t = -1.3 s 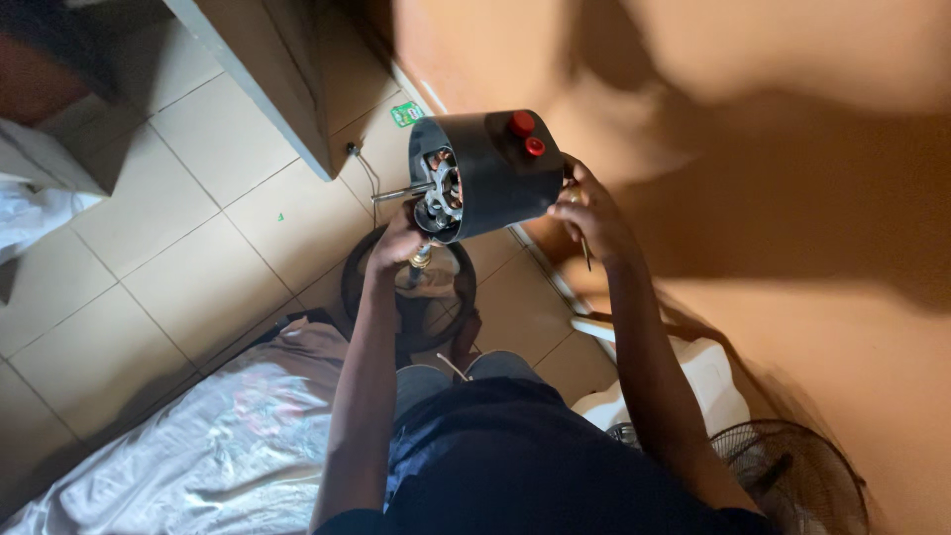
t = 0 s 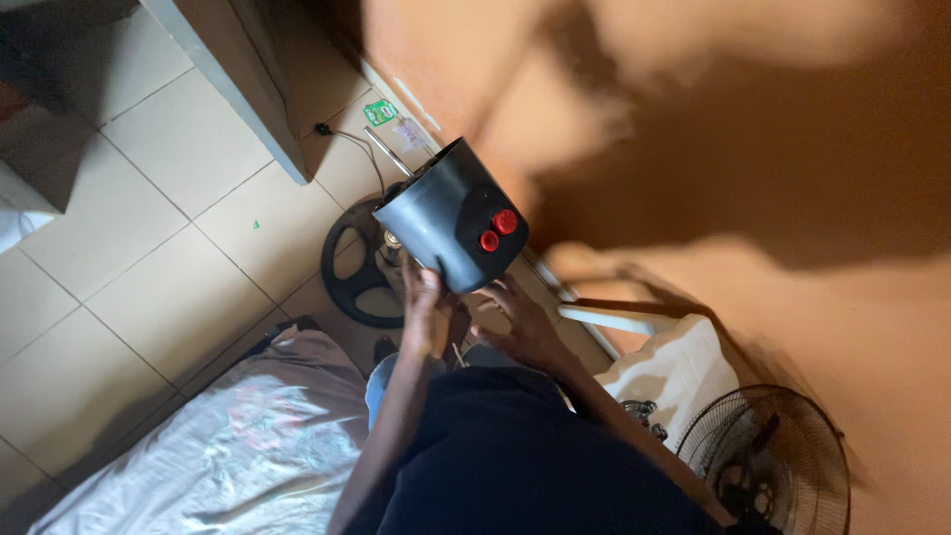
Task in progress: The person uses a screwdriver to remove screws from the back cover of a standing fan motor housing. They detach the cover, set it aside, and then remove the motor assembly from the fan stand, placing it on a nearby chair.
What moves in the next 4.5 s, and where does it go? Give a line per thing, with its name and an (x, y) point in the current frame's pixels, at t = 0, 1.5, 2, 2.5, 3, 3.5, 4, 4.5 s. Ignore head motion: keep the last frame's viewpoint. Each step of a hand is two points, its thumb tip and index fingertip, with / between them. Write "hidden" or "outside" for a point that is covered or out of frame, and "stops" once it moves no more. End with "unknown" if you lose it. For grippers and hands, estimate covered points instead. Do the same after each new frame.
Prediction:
black plastic motor cover: (450, 217) (397, 284) (362, 281) (387, 278) (416, 323) (416, 323) (416, 323) (390, 266)
yellow screwdriver: hidden hidden (437, 306) (536, 428) (614, 414) (680, 402) (736, 391) (534, 375)
large red knob: (505, 221) (445, 287) (415, 303) (538, 369) (669, 447) (675, 448) (681, 422) (681, 422)
small red knob: (489, 241) hidden hidden (546, 395) (680, 452) (689, 440) (698, 418) (698, 418)
metal fan motor with shaft: (404, 166) (370, 205) (344, 196) hidden hidden hidden hidden hidden
left hand: (429, 270)/(406, 248) (415, 341)/(367, 283) (368, 341)/(344, 291) (378, 344)/(354, 300) (477, 394)/(495, 391) (502, 457)/(516, 447) (491, 437)/(503, 417) (338, 319)/(365, 281)
right hand: (475, 332)/(476, 280) (428, 319)/(466, 295) (409, 348)/(414, 321) (546, 384)/(533, 361) (669, 449)/(674, 450) (686, 436)/(683, 433) (726, 348)/(715, 358) (564, 353)/(548, 361)

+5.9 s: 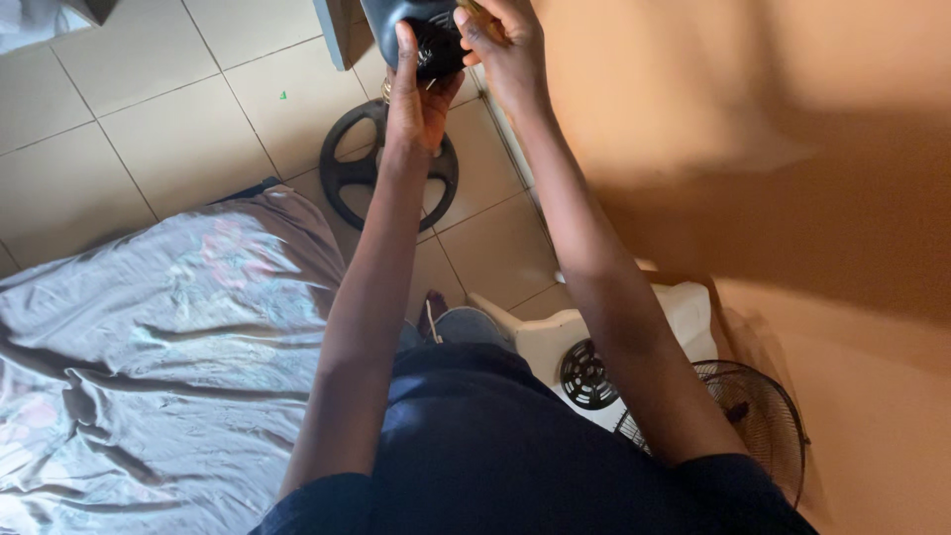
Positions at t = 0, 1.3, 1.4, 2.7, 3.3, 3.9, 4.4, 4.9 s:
black plastic motor cover: (421, 33) (409, 25) (410, 25) outside outside outside outside outside
yellow screwdriver: (475, 13) (450, 30) (453, 29) outside (439, 5) outside outside outside
left hand: (397, 37)/(420, 26) (359, 3)/outside (364, 7)/(413, 1) outside outside outside outside outside
right hand: (457, 13)/outside (444, 36)/(448, 25) (445, 29)/(449, 21) outside outside outside outside/(436, 10) outside

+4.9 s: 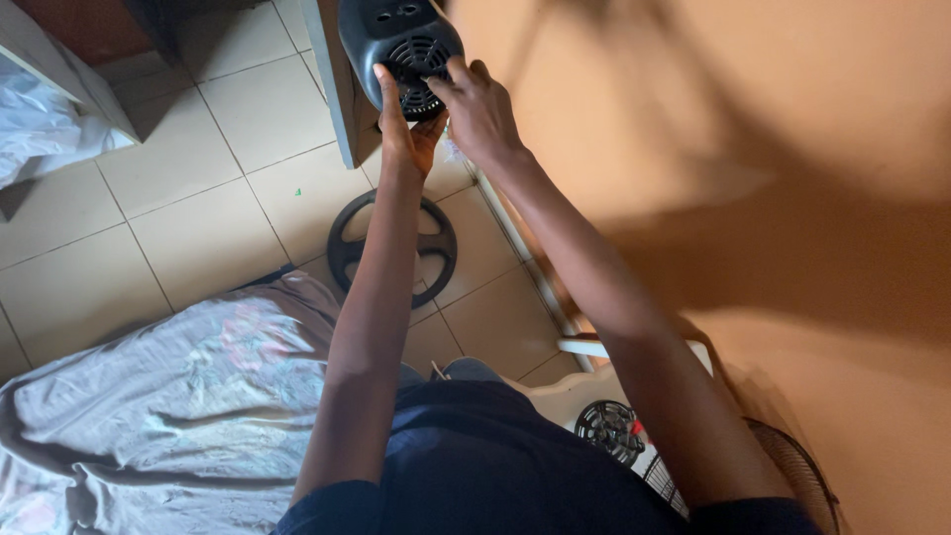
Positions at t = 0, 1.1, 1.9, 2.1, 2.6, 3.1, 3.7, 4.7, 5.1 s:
right hand: (452, 100)/(432, 76) (437, 96)/(435, 81) (433, 96)/(433, 97) (437, 99)/(441, 91) (436, 95)/(441, 85) (437, 93)/(441, 87) (437, 96)/(439, 103) (433, 82)/(438, 91) (408, 111)/(429, 104)

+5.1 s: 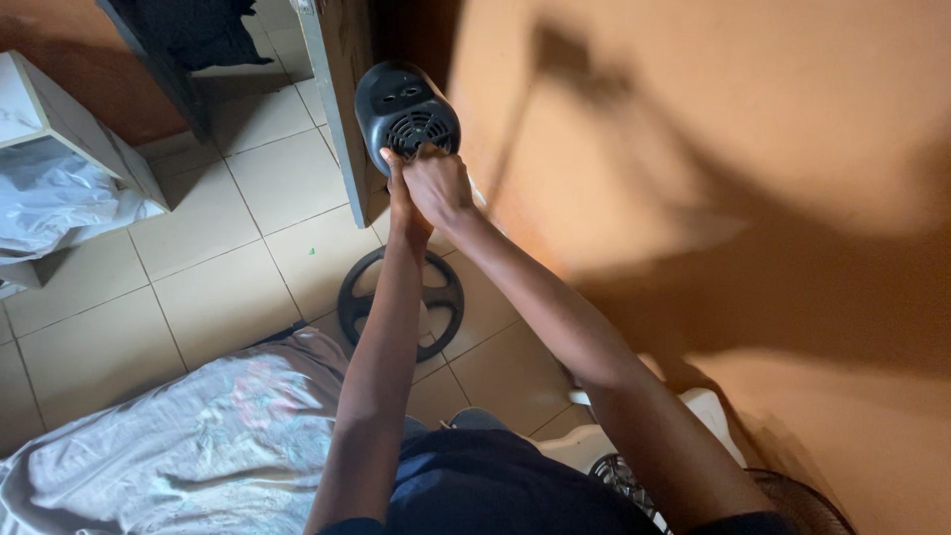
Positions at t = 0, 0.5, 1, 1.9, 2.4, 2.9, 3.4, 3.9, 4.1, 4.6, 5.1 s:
left hand: (383, 157)/(411, 150) (381, 155)/(405, 153) (376, 156)/(405, 147) (381, 155)/(407, 159) stops
right hand: (405, 179)/(424, 172) (426, 158)/(432, 161) (421, 163)/(431, 172) (429, 160)/(426, 157) (408, 176)/(423, 174) (427, 164)/(427, 165) (437, 174)/(437, 157) (432, 172)/(437, 171) (426, 172)/(430, 168) (437, 182)/(435, 166) (441, 183)/(435, 165)

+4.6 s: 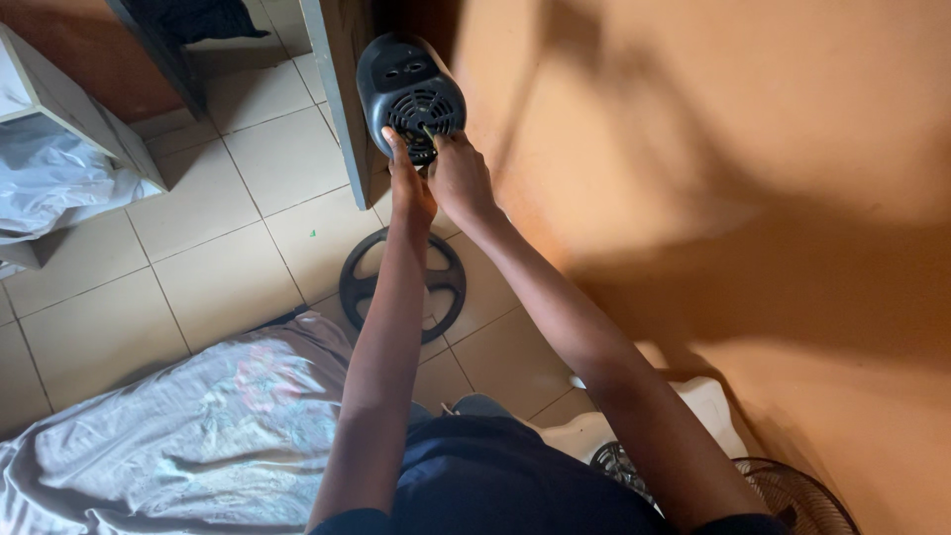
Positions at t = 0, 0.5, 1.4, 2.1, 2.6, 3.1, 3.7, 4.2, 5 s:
yellow screwdriver: (429, 135) (432, 135) hidden hidden (432, 135) (448, 152) (440, 140) (439, 141) hidden
left hand: (386, 135)/(402, 142) (389, 135)/(405, 141) (396, 139)/(423, 133) (389, 141)/(424, 131) (388, 141)/(415, 132) (388, 141)/(422, 139) (391, 141)/(417, 138) (392, 140)/(414, 143) (394, 145)/(426, 141)
right hand: (441, 160)/(439, 143) (446, 161)/(440, 142) (418, 158)/(439, 159) (419, 142)/(438, 144) (441, 145)/(441, 141) (451, 162)/(458, 152) (445, 149)/(450, 152) (444, 148)/(448, 149) (404, 144)/(435, 142)

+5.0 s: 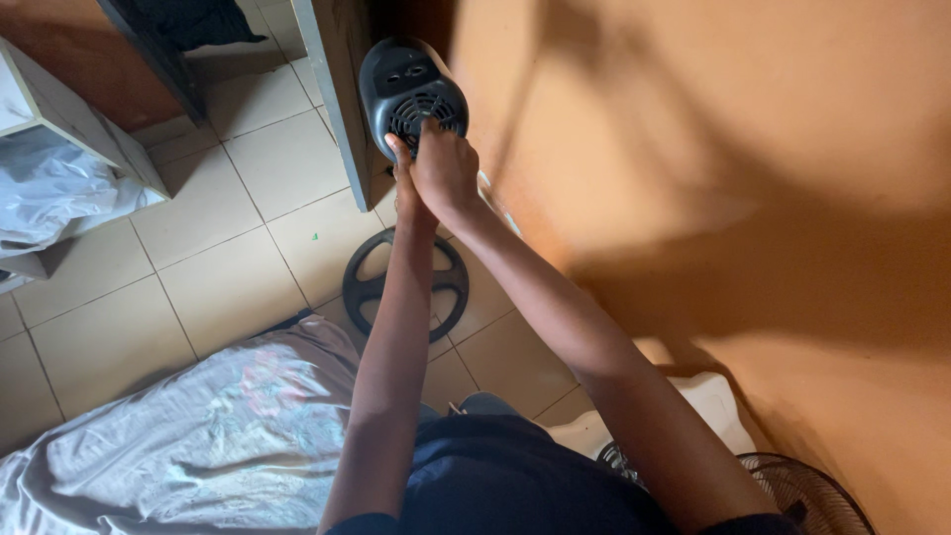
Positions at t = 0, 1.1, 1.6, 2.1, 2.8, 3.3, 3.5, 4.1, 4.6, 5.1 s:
black plastic motor cover: (413, 94) (412, 97) (414, 99) (412, 99) (413, 99) (421, 100) (417, 103) (443, 173) (456, 241) (459, 289)
yellow screwdriver: hidden (439, 143) (436, 143) (434, 141) (433, 137) (435, 140) (440, 142) (543, 236) (500, 349) (484, 389)
metal fan motor with shaft: hidden hidden hidden hidden hidden hidden hidden (425, 101) (441, 204) (441, 204)
left hand: (389, 144)/(421, 138) (386, 140)/(408, 139) (385, 141)/(406, 145) (385, 141)/(408, 143) (386, 142)/(413, 139) (392, 142)/(420, 134) (390, 147)/(418, 142) (408, 208)/(449, 197) (419, 293)/(455, 276) (427, 342)/(454, 315)
right hand: (398, 142)/(429, 139) (442, 163)/(453, 162) (436, 155)/(444, 160) (436, 148)/(440, 160) (440, 154)/(444, 140) (442, 160)/(437, 143) (458, 169)/(442, 163) (558, 230)/(562, 221) (493, 314)/(482, 302) (490, 345)/(480, 341)

